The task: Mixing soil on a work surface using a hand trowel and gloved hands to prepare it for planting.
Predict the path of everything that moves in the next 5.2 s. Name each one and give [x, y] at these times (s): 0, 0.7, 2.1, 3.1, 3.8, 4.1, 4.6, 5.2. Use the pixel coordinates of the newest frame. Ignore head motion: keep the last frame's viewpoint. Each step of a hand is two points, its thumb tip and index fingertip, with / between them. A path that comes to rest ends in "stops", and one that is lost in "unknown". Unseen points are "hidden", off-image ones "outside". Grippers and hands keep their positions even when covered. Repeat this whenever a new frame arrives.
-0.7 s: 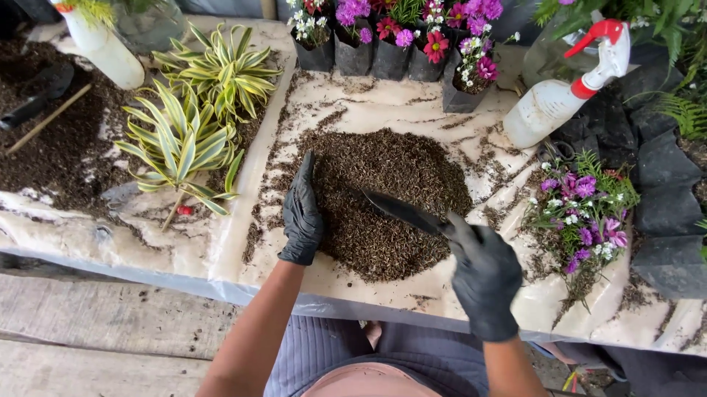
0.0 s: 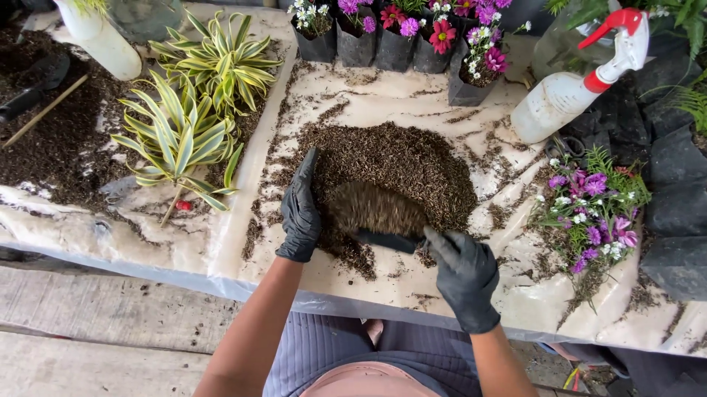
black hand trowel: [411, 245] [394, 232] [452, 150] [431, 208] [452, 207] [443, 124] [394, 130] [473, 198]
left hand: [298, 177]/[310, 150] [298, 177]/[307, 148] [342, 114]/[335, 114] [311, 165]/[313, 150] [304, 162]/[304, 149] [294, 171]/[269, 159] [292, 174]/[277, 153] [356, 186]/[343, 144]
right hand: [436, 243]/[433, 230] [417, 246]/[413, 222] [455, 164]/[461, 163] [461, 226]/[460, 208] [492, 213]/[480, 206] [470, 136]/[467, 128] [421, 130]/[416, 135] [515, 219]/[504, 210]

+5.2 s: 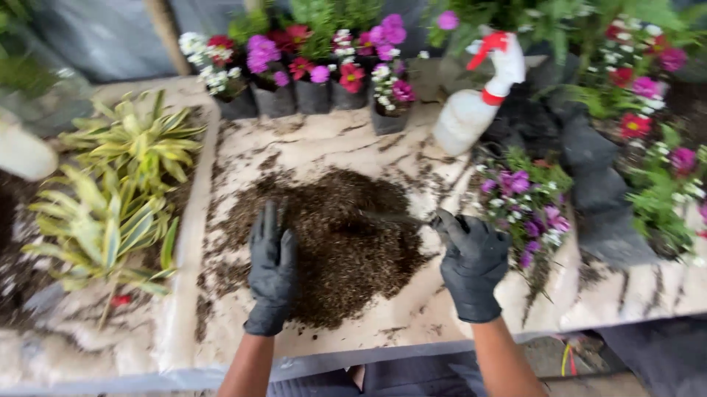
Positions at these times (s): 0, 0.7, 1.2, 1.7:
black plastic nursery bag: hidden [528, 123] [522, 150] [370, 280]
left hand: [293, 240]/[271, 202] [310, 238]/[285, 203] [308, 273]/[295, 246] [346, 287]/[343, 259]
right hand: [452, 234]/[442, 227] [498, 141]/[513, 122] [524, 175]/[523, 174] [396, 294]/[400, 290]

